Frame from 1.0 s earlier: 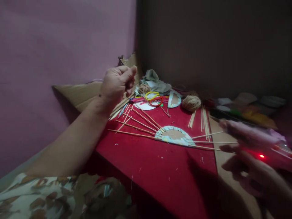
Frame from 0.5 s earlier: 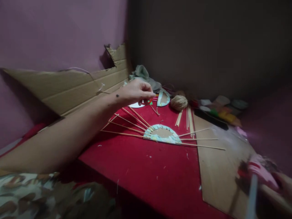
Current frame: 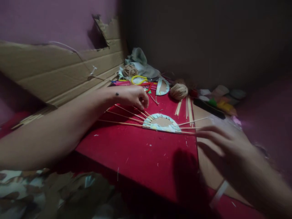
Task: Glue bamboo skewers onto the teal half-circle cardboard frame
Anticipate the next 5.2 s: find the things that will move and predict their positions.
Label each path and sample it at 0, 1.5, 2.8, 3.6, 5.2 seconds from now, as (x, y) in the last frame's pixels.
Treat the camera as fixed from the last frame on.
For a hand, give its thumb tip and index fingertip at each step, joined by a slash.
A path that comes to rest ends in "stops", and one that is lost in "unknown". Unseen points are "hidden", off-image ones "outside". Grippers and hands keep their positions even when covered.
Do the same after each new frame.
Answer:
pink hot glue gun: hidden (244, 164) (244, 164) (244, 164) (211, 121)
bamboo skewer: hidden hidden hidden (190, 103) (153, 79)
left hand: (143, 109)/(144, 109) (140, 105)/(141, 107) (180, 102)/(175, 104) (183, 110)/(183, 109) (155, 94)/(158, 92)
right hand: (188, 139)/(182, 136) (156, 125)/(152, 127) (195, 159)/(194, 170) (270, 180)/(261, 172) (198, 129)/(199, 139)

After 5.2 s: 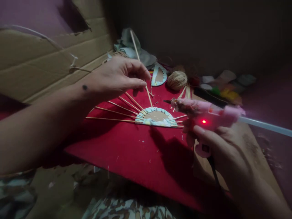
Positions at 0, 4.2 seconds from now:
pink hot glue gun: (208, 117) (173, 119)
bamboo skewer: (141, 68) (124, 72)
left hand: (145, 87)/(149, 84) (138, 95)/(137, 97)
right hand: (191, 126)/(192, 138) (158, 123)/(155, 109)

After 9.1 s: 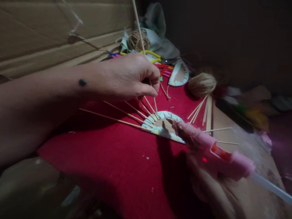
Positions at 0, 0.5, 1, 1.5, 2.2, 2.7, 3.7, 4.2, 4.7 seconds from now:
pink hot glue gun: (212, 152) (212, 149) (211, 147) (210, 144) (212, 143) (210, 143) (203, 144) (206, 147) (222, 132)
bamboo skewer: (145, 56) (150, 45) (141, 35) (133, 17) (147, 75) (147, 87) (150, 86) (147, 85) (148, 92)
left hand: (156, 92)/(150, 96) (160, 94)/(154, 98) (156, 90)/(152, 95) (158, 81)/(156, 85) (156, 95)/(151, 96) (155, 100)/(153, 103) (154, 103)/(149, 108) (154, 104)/(149, 108) (154, 107)/(150, 110)

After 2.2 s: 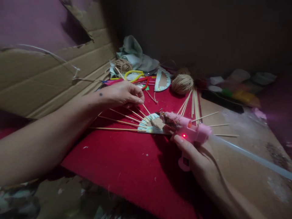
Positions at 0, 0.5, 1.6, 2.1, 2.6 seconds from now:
pink hot glue gun: (188, 129) (188, 130) (185, 131) (183, 133) (192, 118)
bamboo skewer: (132, 91) (136, 98) (138, 97) (136, 97) (138, 102)
left hand: (143, 103)/(140, 105) (145, 107)/(144, 110) (145, 110)/(142, 115) (145, 111)/(142, 115) (145, 113)/(143, 116)
right hand: (174, 133)/(170, 114) (175, 133)/(171, 115) (169, 132)/(164, 117) (175, 135)/(163, 121) (176, 126)/(170, 114)

